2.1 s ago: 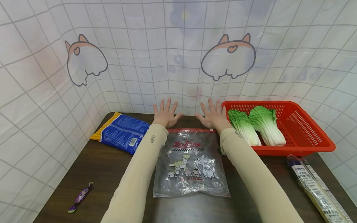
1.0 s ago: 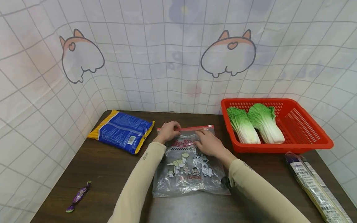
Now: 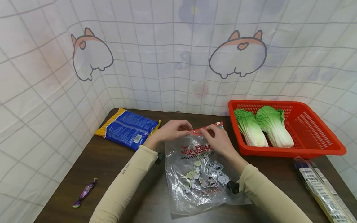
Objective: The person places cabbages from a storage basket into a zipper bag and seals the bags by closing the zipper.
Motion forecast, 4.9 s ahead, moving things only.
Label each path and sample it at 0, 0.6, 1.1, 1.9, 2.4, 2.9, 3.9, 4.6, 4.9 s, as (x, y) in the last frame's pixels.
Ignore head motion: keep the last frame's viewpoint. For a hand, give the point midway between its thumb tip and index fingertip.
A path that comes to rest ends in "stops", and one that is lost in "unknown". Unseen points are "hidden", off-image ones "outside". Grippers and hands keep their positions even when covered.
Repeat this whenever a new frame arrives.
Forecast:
clear Toy Story zipper bag with red zipper: (202, 169) (210, 174) (214, 173) (195, 121) (189, 129) (193, 126) (196, 125) (195, 127) (194, 128)
left hand: (190, 130) (182, 133) (192, 140) (203, 111) (206, 131) (200, 119) (195, 122) (191, 122) (191, 122)
right hand: (201, 131) (209, 137) (210, 137) (210, 118) (212, 133) (212, 126) (219, 126) (219, 132) (233, 121)

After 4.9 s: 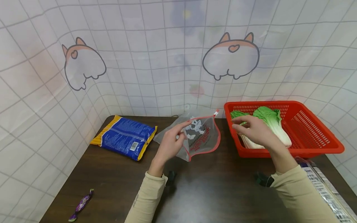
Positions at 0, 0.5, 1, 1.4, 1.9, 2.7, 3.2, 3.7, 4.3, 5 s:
larger napa cabbage with broad leaves: (273, 125) (273, 125) (273, 125) (273, 125) (273, 125) (273, 125) (273, 125) (278, 128) (274, 118) (257, 114)
right hand: (229, 124) (270, 107) (280, 114) (274, 119) (270, 124) (270, 129) (267, 130) (272, 127) (270, 120) (257, 119)

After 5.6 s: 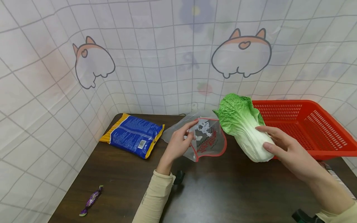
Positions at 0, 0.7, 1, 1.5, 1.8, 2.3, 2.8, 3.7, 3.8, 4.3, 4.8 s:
clear Toy Story zipper bag with red zipper: (197, 134) (192, 133) (189, 133) (190, 133) (192, 133) (193, 133) (193, 135) (191, 132) (192, 131) (190, 133) (188, 134)
larger napa cabbage with broad leaves: (245, 128) (226, 145) (220, 145) (221, 145) (223, 142) (219, 138) (216, 140) (214, 135) (214, 134) (209, 135) (203, 133)
left hand: (194, 126) (192, 124) (193, 125) (193, 125) (194, 125) (196, 127) (198, 128) (198, 127) (199, 128) (196, 125) (201, 128)
right hand: (256, 136) (229, 148) (223, 150) (225, 150) (222, 146) (217, 146) (216, 142) (214, 138) (213, 139) (214, 137) (211, 134)

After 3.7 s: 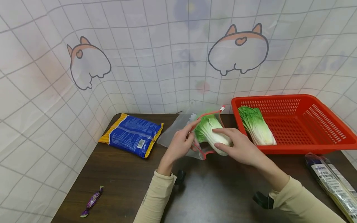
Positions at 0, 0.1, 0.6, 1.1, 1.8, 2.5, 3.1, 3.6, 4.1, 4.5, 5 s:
clear Toy Story zipper bag with red zipper: (190, 131) (190, 130) (189, 131) (187, 132) (187, 131) (190, 135) (190, 136) (191, 137) (193, 135) (197, 130) (196, 120)
larger napa cabbage with broad leaves: (213, 133) (212, 132) (208, 133) (202, 131) (200, 128) (193, 139) (194, 140) (196, 141) (197, 139) (198, 132) (198, 124)
left hand: (197, 126) (197, 126) (195, 124) (200, 127) (198, 125) (191, 120) (193, 122) (194, 124) (192, 123) (187, 120) (181, 118)
right hand: (212, 136) (211, 137) (213, 135) (210, 132) (208, 131) (221, 120) (210, 123) (210, 122) (214, 114) (213, 102) (214, 89)

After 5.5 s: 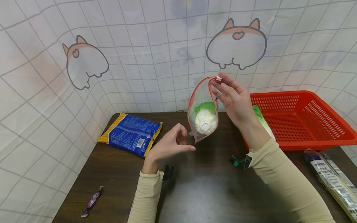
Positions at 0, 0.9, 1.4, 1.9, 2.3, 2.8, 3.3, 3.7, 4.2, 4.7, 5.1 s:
clear Toy Story zipper bag with red zipper: (203, 111) (200, 109) (205, 115) (207, 118) (205, 123) (211, 130) (212, 127) (212, 128) (215, 125) (207, 109) (200, 125)
larger napa cabbage with broad leaves: (205, 118) (194, 119) (199, 124) (198, 130) (199, 138) (206, 145) (207, 142) (208, 145) (216, 143) (193, 112) (191, 126)
left hand: (188, 141) (169, 121) (166, 112) (168, 112) (170, 117) (190, 122) (194, 108) (192, 104) (188, 105) (179, 102) (192, 120)
right hand: (217, 80) (224, 85) (231, 87) (232, 87) (231, 87) (232, 92) (226, 93) (230, 126) (246, 118) (233, 105) (222, 123)

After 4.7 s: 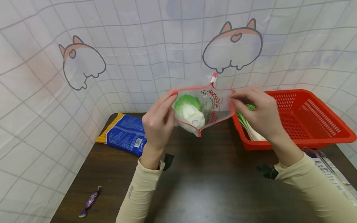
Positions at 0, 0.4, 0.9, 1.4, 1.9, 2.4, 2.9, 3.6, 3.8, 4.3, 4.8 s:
clear Toy Story zipper bag with red zipper: (202, 108) (196, 124) (199, 121) (200, 118) (201, 119) (201, 118) (197, 121) (195, 122) stops
larger napa cabbage with broad leaves: (189, 111) (188, 125) (189, 122) (188, 122) (189, 123) (189, 122) (187, 124) (186, 126) stops
left hand: (175, 101) (189, 119) (191, 113) (188, 111) (192, 114) (189, 113) (191, 121) (193, 121) stops
right hand: (228, 104) (219, 122) (219, 114) (218, 119) (219, 118) (221, 117) (222, 122) (221, 120) (220, 122) (245, 108) (255, 101)

